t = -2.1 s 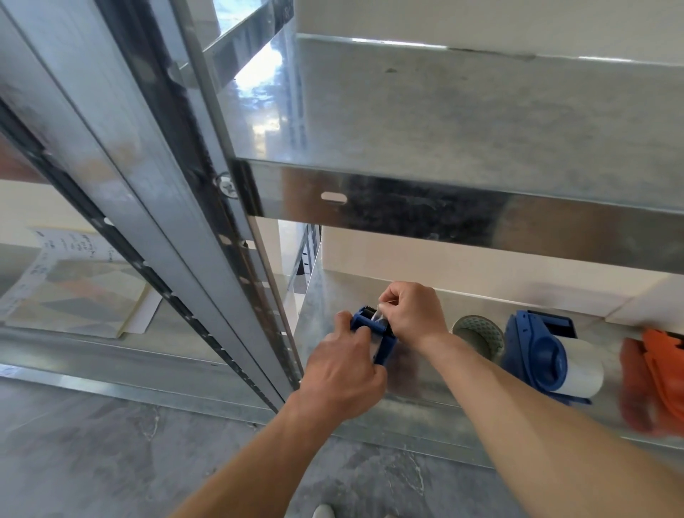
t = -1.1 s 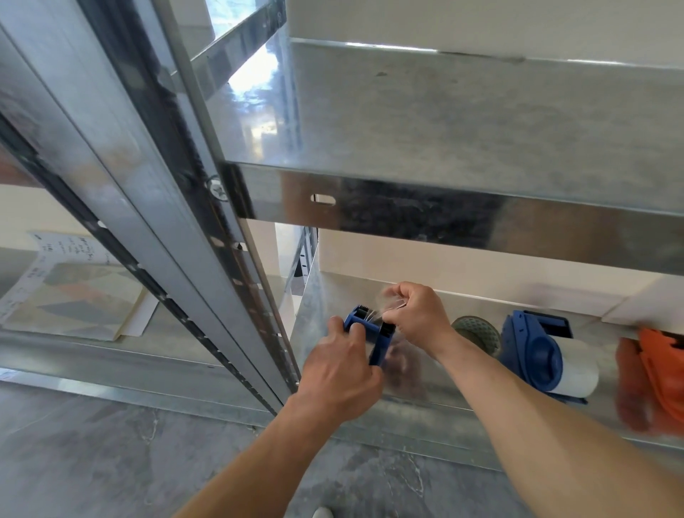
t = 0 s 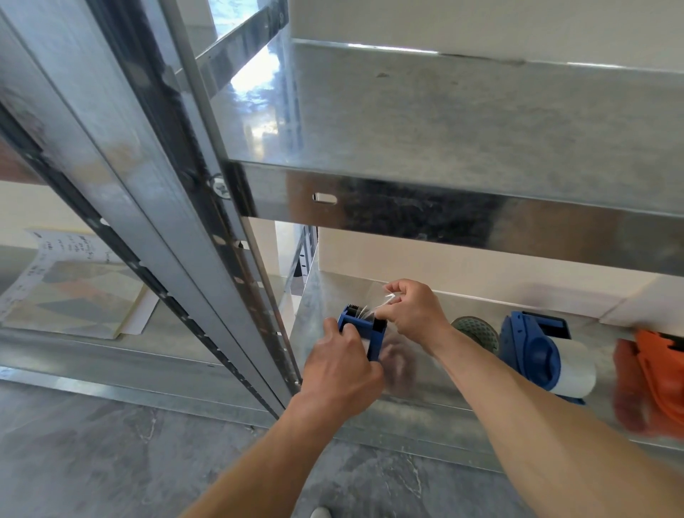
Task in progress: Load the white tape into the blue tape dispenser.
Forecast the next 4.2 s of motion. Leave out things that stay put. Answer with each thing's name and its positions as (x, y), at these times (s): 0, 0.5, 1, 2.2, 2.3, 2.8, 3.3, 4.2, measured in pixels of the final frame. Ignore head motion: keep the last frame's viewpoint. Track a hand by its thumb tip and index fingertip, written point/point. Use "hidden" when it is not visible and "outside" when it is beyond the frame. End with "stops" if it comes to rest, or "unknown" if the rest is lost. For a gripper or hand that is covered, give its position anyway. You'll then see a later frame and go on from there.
blue tape dispenser: (362, 333) (361, 331) (362, 330) (374, 334) (374, 334) (381, 321) (382, 317) (390, 299)
transparent tape roll: (363, 346) (365, 342) (367, 344) (367, 357) (366, 356) (369, 357) (370, 353) (382, 318)
left hand: (369, 354)/(357, 342) (374, 346)/(357, 340) (380, 345)/(361, 338) (377, 373)/(356, 323) (375, 374)/(354, 324) (382, 375)/(358, 334) (388, 371)/(363, 333) (409, 333)/(374, 303)
right hand: (375, 315)/(381, 291) (378, 314)/(376, 297) (369, 298)/(381, 313) (389, 269)/(387, 279) (392, 268)/(389, 278) (383, 290)/(380, 291) (382, 304)/(384, 308) (414, 288)/(385, 309)

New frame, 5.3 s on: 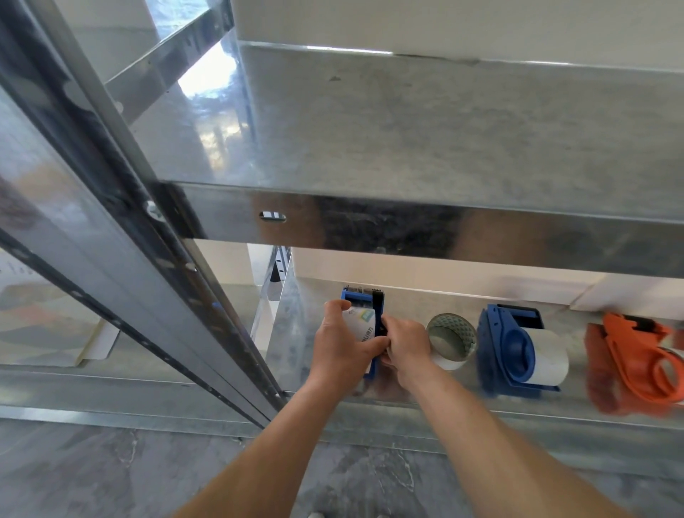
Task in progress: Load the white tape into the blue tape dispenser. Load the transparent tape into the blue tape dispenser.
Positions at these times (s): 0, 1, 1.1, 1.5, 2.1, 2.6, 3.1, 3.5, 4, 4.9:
blue tape dispenser: (366, 320) (362, 326) (363, 326) (356, 332) stops
left hand: (386, 337)/(352, 304) (386, 337)/(345, 298) (385, 336)/(342, 297) (383, 330)/(335, 292) (389, 328)/(336, 287) (438, 327)/(391, 286) (523, 351)/(456, 306) (591, 378)/(497, 320) (604, 368)/(530, 321) (543, 350)/(510, 335)
right hand: (383, 321)/(370, 332) (387, 320)/(371, 335) (388, 319)/(376, 340) (389, 316)/(382, 344) (402, 315)/(396, 343) (436, 302)/(417, 321) (511, 319)/(517, 352) (553, 318)/(556, 344) (619, 321)/(613, 352) (605, 343)/(582, 349)

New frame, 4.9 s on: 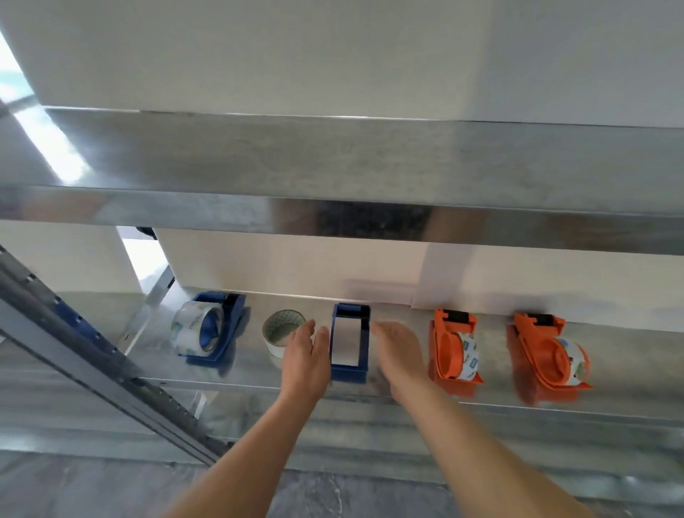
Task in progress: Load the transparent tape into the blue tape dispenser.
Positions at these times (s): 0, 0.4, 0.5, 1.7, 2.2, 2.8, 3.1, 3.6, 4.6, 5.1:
white tape roll: (346, 342) (346, 342) (347, 340) (349, 332) (377, 329) (391, 333) (395, 337) stops
left hand: (322, 327)/(314, 320) (328, 341)/(339, 355) (330, 340)/(340, 353) (327, 332)/(334, 343) (324, 326)/(329, 341) (325, 332)/(329, 345) (326, 337)/(329, 349) (326, 338)/(331, 349) (323, 323)/(325, 323) (341, 310)/(341, 306)
right hand: (378, 321)/(372, 330) (360, 329)/(356, 345) (357, 330)/(354, 349) (357, 323)/(354, 332) (389, 322)/(381, 330) (386, 339)/(387, 345) (388, 346)/(388, 348) (382, 350)/(387, 341) (375, 346)/(381, 335) (377, 331)/(385, 328)

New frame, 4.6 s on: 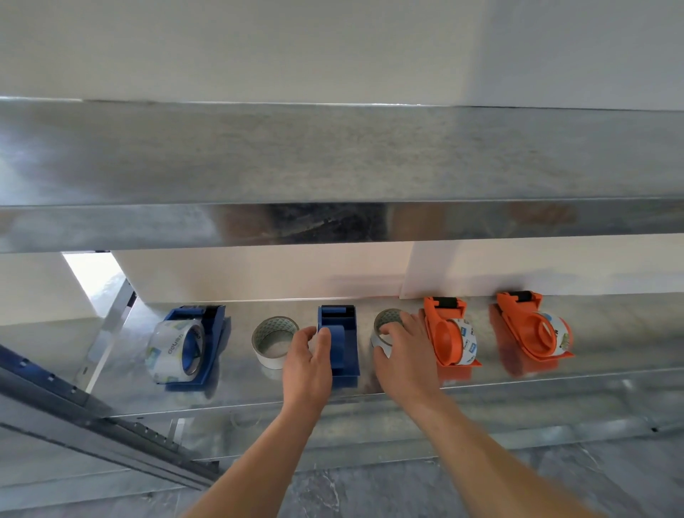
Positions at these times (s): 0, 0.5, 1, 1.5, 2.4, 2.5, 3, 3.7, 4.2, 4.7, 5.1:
left hand: (322, 328)/(321, 327) (343, 314)/(339, 309) (509, 323)/(494, 318) outside/(683, 350) outside outside outside outside outside outside outside
right hand: (375, 345)/(380, 332) (380, 331)/(386, 326) (545, 341)/(525, 330) outside outside outside outside outside outside outside outside

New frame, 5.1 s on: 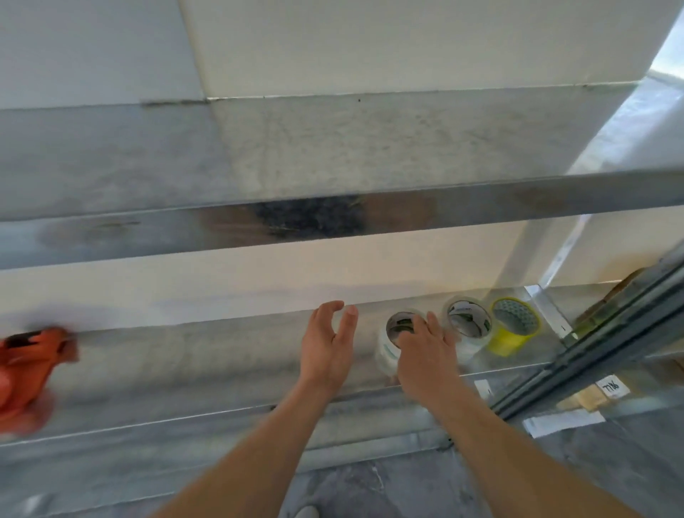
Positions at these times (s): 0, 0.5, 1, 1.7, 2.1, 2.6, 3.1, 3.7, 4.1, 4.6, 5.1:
transparent tape roll: (402, 334) (323, 331) (198, 363) (15, 427) outside outside outside outside outside outside outside
left hand: (348, 306)/(343, 302) (294, 332)/(283, 316) (169, 359)/(164, 336) outside outside outside outside outside outside outside outside
right hand: (405, 359)/(399, 343) (325, 344)/(328, 346) (194, 379)/(197, 383) outside/(0, 431) outside outside outside outside outside outside outside

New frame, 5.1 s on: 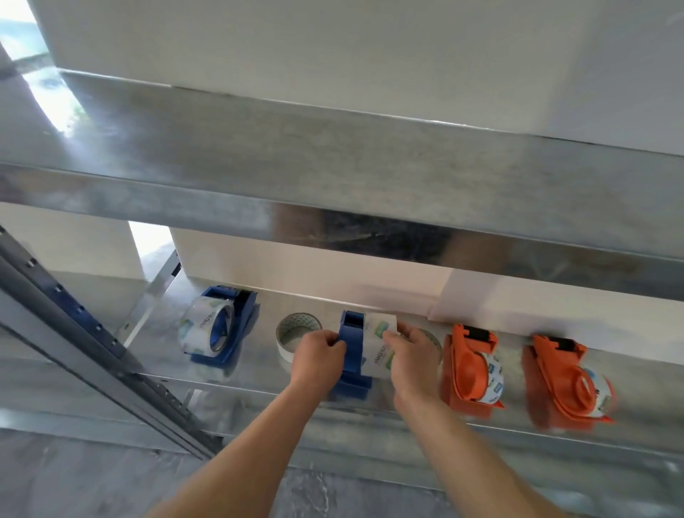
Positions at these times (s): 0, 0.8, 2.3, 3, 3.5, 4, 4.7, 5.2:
transparent tape roll: (378, 345) (365, 342) (359, 359) (357, 360) (356, 356) (353, 362) stops
left hand: (339, 347)/(345, 358) (348, 332)/(361, 339) (355, 378)/(353, 360) (373, 372)/(357, 356) (380, 388)/(360, 357) (370, 399)/(360, 372) (370, 366)/(359, 364) (371, 357)/(356, 374)
right hand: (384, 332)/(384, 321) (376, 330)/(371, 317) (356, 334)/(355, 327) (356, 329)/(360, 337) (357, 320)/(362, 328) (367, 300)/(365, 308) (373, 280)/(370, 296) (366, 284)/(365, 296)

